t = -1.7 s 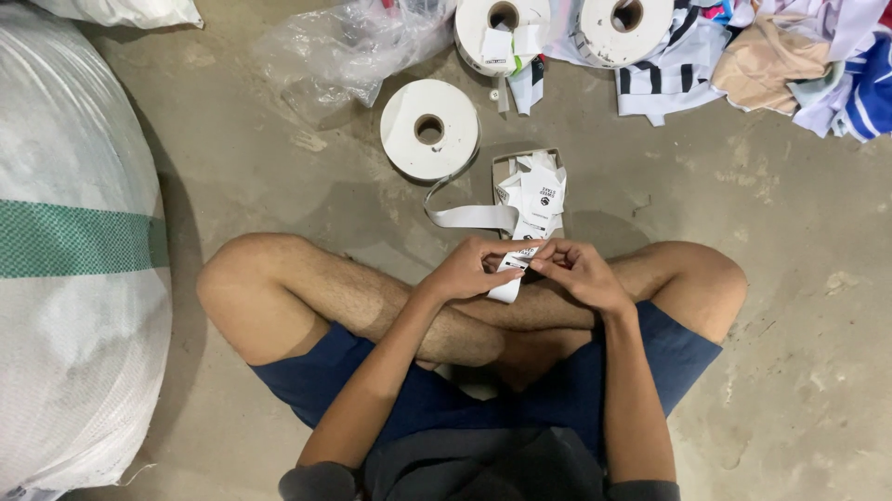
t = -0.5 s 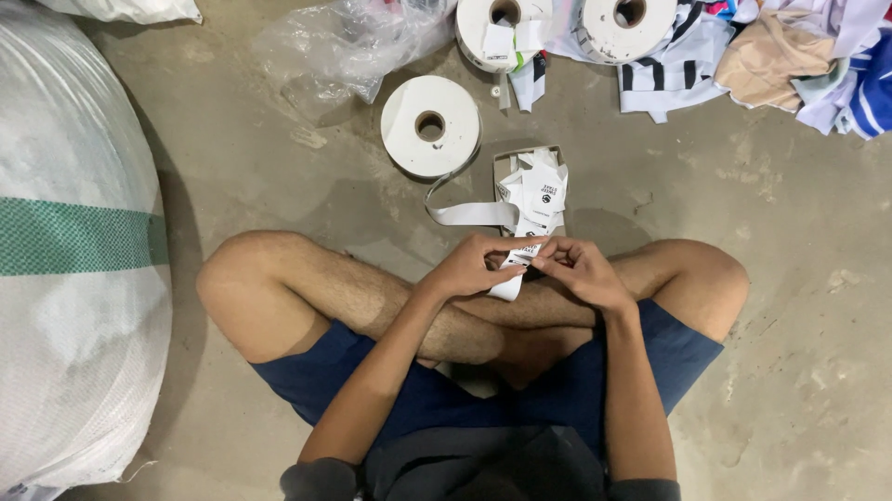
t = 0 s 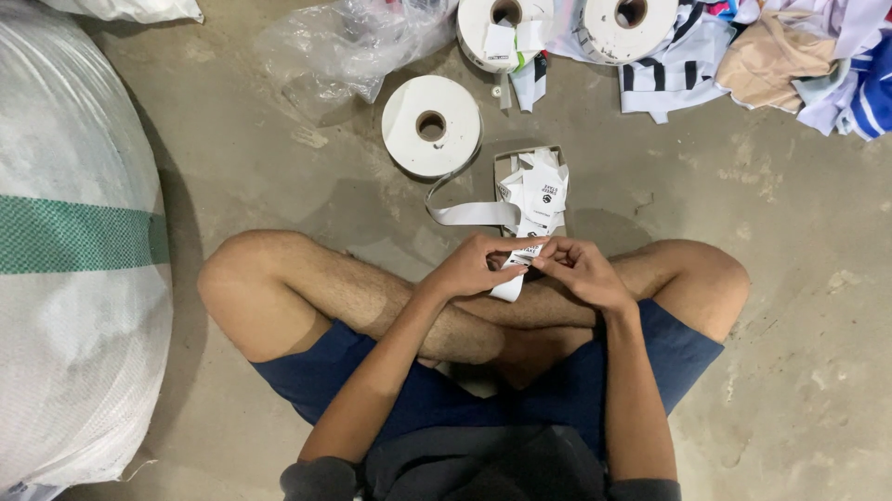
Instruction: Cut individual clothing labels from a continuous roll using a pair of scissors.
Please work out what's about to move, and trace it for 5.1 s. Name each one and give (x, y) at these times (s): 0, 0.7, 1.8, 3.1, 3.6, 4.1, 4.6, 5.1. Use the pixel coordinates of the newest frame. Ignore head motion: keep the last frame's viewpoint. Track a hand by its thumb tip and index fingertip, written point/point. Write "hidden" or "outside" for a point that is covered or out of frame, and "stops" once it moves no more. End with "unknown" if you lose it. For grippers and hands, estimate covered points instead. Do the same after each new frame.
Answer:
red-handled thread snips: hidden hidden (557, 255) (594, 224) (552, 239) (542, 246) (542, 245) (562, 241)
white printed label strip: (514, 266) (515, 267) (513, 251) (521, 213) (523, 249) (488, 223) (473, 217) (482, 215)
left hand: (524, 268)/(544, 236) (525, 268)/(546, 237) (516, 267)/(525, 228) (527, 250)/(531, 280) (515, 247)/(501, 201) (454, 196)/(450, 184) (431, 188)/(429, 178) (474, 205)/(473, 192)
right hand: (534, 263)/(537, 266) (533, 263)/(537, 267) (557, 220)/(529, 231) (543, 222)/(580, 248) (511, 245)/(550, 261) (497, 254)/(536, 271) (502, 259)/(536, 268) (514, 245)/(553, 246)

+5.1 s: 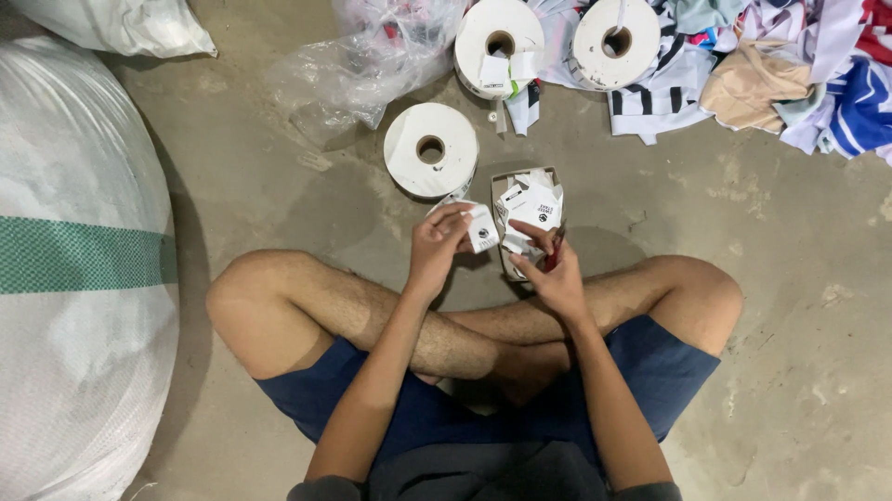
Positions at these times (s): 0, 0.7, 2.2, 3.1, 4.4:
red-handled thread snips: (555, 250) (538, 255) (563, 243) (610, 234) (561, 246)
white printed label strip: (478, 227) (477, 241) (486, 225) (460, 206) (500, 228)
left hand: (470, 217)/(469, 205) (450, 204)/(449, 193) (476, 221)/(468, 187) (459, 217)/(443, 195) (497, 250)/(496, 208)
right hand: (509, 255)/(546, 255) (500, 277)/(536, 273) (515, 251)/(554, 259) (579, 223)/(592, 243) (518, 253)/(553, 259)

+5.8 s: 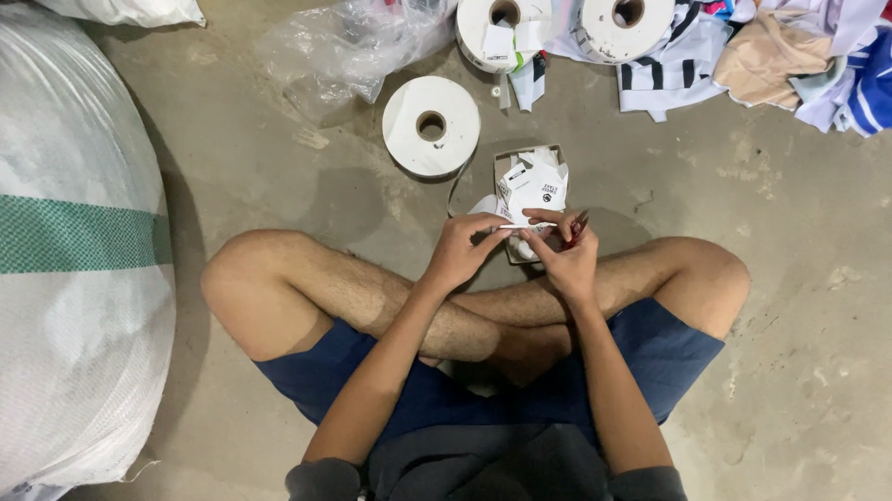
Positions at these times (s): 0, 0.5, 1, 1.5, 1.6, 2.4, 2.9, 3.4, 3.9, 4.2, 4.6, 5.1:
red-handled thread snips: (577, 230) (579, 230) (583, 229) (583, 231) (583, 231) (534, 243) (533, 243) (534, 244) (525, 246) stops
left hand: (511, 229)/(517, 224) (511, 231)/(518, 225) (511, 230)/(518, 223) (513, 230)/(519, 222) (513, 229)/(519, 221) (494, 209)/(495, 201) (502, 217)/(504, 210) (506, 224)/(514, 220) (503, 228)/(513, 225) (501, 231)/(513, 229) (512, 238)/(516, 230) (513, 244)/(517, 234)
right hand: (521, 230)/(564, 244) (518, 232)/(564, 246) (523, 232)/(567, 246) (524, 233)/(568, 246) (522, 234)/(567, 247) (545, 237)/(520, 250) (541, 235)/(527, 256) (545, 232)/(533, 259) (530, 248)/(515, 244) (528, 248)/(513, 244) (535, 239)/(514, 260) (532, 245)/(518, 254)

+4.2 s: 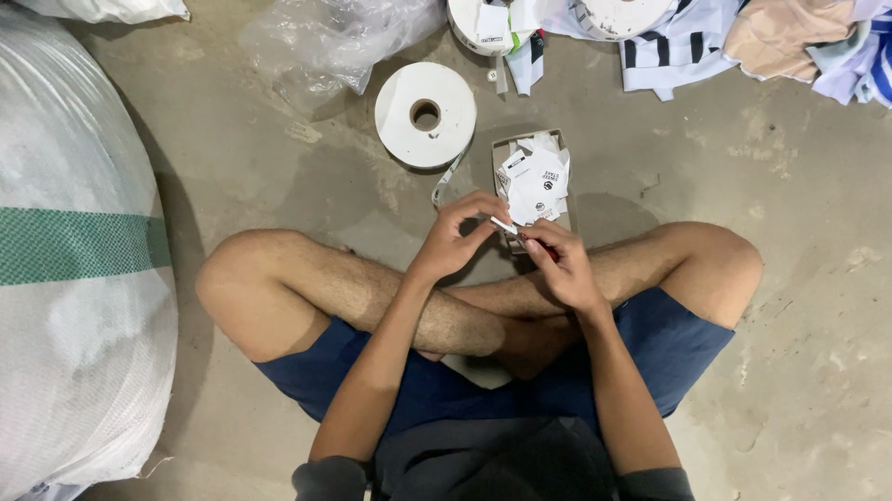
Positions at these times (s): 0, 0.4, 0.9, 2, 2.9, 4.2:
red-handled thread snips: (525, 237) (524, 233) (526, 237) (557, 219) (536, 220) (542, 232)
white printed label strip: (502, 224) (499, 221) (504, 228) (509, 216) (505, 217) (509, 241)
left hand: (498, 221)/(510, 219) (509, 228)/(514, 220) (511, 235)/(514, 224) (508, 219)/(498, 219) (506, 218)/(507, 197) (510, 243)/(522, 207)
right hand: (527, 238)/(512, 234) (533, 229)/(513, 250) (531, 235)/(517, 244) (527, 219)/(530, 217) (506, 233)/(513, 234) (544, 237)/(534, 232)

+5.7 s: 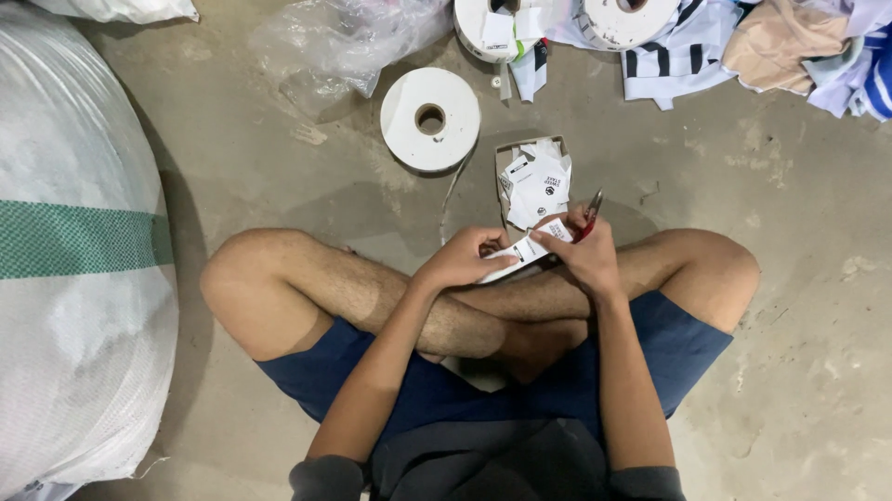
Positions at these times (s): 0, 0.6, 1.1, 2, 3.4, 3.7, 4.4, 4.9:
red-handled thread snips: (591, 216) (586, 213) (546, 242) (541, 245) stops
white printed label strip: (523, 252) (526, 254) (510, 229) (516, 240) (519, 243) stops
left hand: (518, 260)/(511, 259) (523, 270)/(543, 243) (514, 244)/(520, 189) (521, 257)/(533, 201) (524, 263)/(537, 209) stops
right hand: (536, 235)/(582, 229) (568, 202)/(566, 219) (547, 238)/(537, 240) (539, 248)/(535, 249) (538, 250)/(536, 251) stops

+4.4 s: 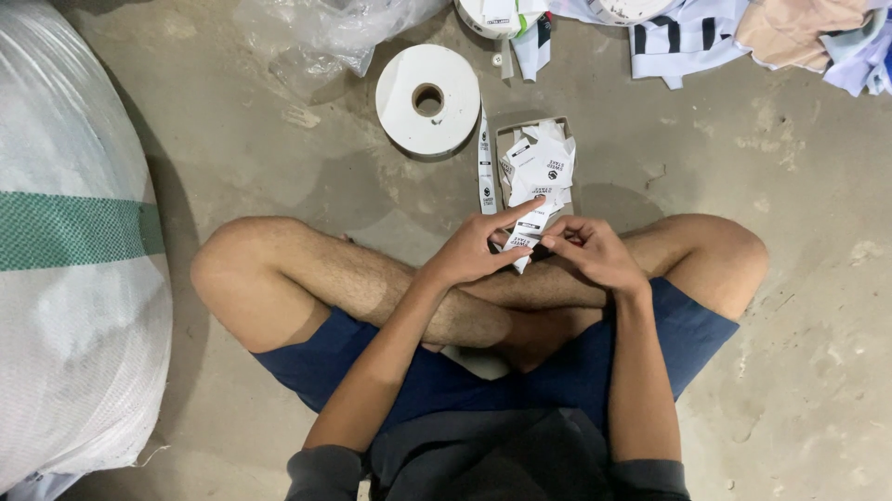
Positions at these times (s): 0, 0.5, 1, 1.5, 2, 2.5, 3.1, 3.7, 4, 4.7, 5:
red-handled thread snips: (542, 238) (543, 239) (543, 240) (543, 240) (562, 230) (617, 194) (610, 182) (550, 207) (539, 196) (554, 192) (552, 190)
white printed label strip: (525, 234) (528, 232) (530, 233) (531, 232) (514, 224) (511, 256) (494, 227) (476, 207) stops
cut white clothing label: hidden hidden hidden hidden hidden (557, 215) (554, 201) (544, 199) (536, 191) (545, 191) (546, 191)
left hand: (530, 251)/(546, 194) (532, 249)/(547, 194) (534, 251)/(549, 195) (535, 252)/(549, 195) (524, 238)/(532, 173) (523, 260)/(559, 230) (507, 222)/(516, 193) (476, 198)/(462, 172) (483, 197)/(474, 183) (479, 191)/(478, 186) (481, 192)/(478, 190)
right hand: (542, 242)/(540, 244) (542, 240)/(541, 245) (541, 241)/(540, 246) (542, 241)/(543, 250) (572, 222)/(560, 234) (563, 201)/(602, 216) (563, 187)/(598, 205) (537, 210)/(544, 206) (541, 205)/(541, 178) (538, 220)/(565, 207) (543, 218)/(566, 204)

